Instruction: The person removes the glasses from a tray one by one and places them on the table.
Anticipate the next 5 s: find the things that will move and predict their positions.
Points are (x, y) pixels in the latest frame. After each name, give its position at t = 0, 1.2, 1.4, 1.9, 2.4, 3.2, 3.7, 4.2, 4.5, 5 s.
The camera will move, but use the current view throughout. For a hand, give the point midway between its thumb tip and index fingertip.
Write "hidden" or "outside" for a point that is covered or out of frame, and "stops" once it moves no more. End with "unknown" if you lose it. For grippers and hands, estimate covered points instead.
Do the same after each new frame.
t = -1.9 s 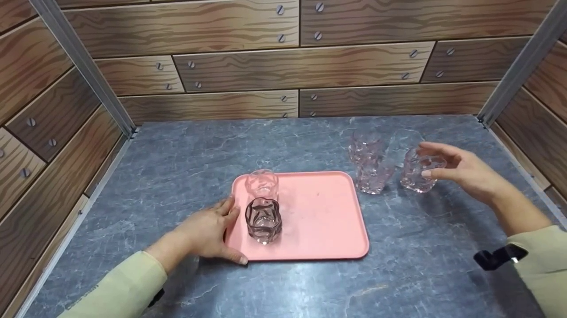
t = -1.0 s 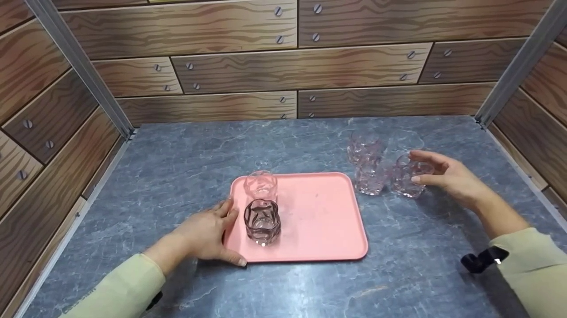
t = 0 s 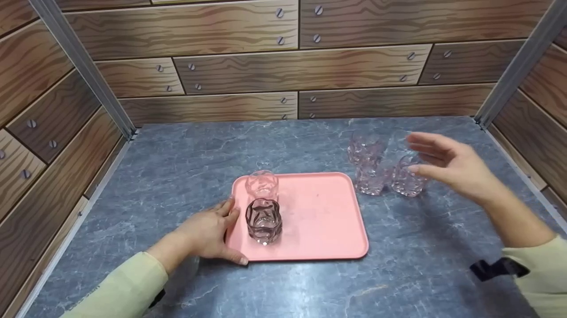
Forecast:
dark smoky glass: (264, 221) (264, 221) (263, 221) (264, 221) (266, 224) (320, 202) (361, 193) (384, 195) (387, 201) (386, 206)
right hand: (412, 158) (279, 215) (275, 217) (272, 217) (275, 217) (327, 198) (369, 189) (390, 190) (393, 196) (391, 201)

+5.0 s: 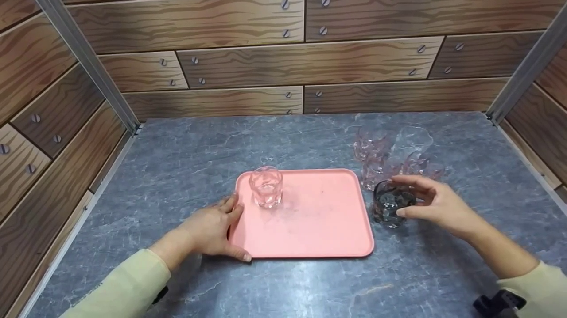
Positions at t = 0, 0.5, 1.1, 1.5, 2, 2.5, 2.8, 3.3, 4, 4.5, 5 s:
pink translucent glass: (267, 187) (267, 187) (267, 187) (267, 187) (267, 187) (267, 187) (267, 187) (266, 188) (272, 183) (290, 164) (338, 149)
right hand: (398, 199) (399, 201) (404, 195) (385, 177) (317, 166) (283, 174) (276, 176) (271, 182) (275, 179) (293, 159) (336, 146)

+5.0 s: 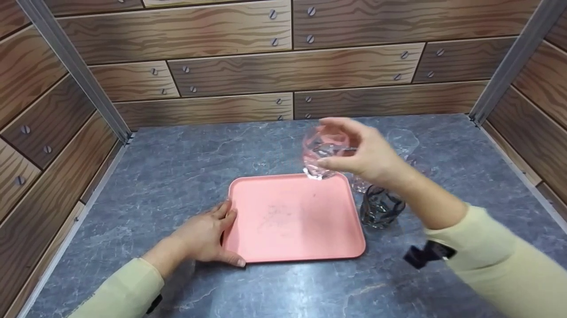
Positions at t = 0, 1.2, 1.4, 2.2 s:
pink translucent glass: (324, 152) (422, 173) (428, 178) (426, 195)
right hand: (325, 149) (421, 167) (429, 174) (428, 188)

